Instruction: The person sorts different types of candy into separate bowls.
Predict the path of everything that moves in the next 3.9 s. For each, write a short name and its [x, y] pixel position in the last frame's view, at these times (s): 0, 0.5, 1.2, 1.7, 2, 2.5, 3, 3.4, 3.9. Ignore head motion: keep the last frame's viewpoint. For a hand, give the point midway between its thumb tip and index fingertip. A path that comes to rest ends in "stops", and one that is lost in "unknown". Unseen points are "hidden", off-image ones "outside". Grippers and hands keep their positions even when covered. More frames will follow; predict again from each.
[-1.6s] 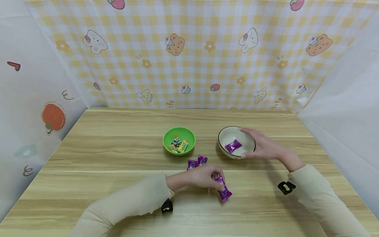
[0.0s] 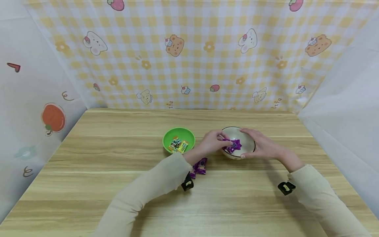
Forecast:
left hand: [229, 143] [229, 143] [213, 149] [194, 162] [191, 166] [190, 168] [195, 175] [198, 177] [198, 178]

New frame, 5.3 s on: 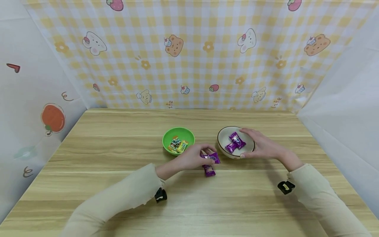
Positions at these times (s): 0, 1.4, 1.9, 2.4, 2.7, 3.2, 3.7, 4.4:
purple wrapped candy: [211, 158] [230, 143] [234, 150] stops
left hand: [214, 159] [235, 138] [230, 139] [217, 149] [213, 157] [211, 162] [211, 167] [210, 174]

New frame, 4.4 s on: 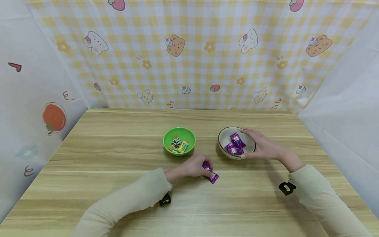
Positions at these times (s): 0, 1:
purple wrapped candy: [210, 172] [217, 167]
left hand: [211, 174] [217, 167]

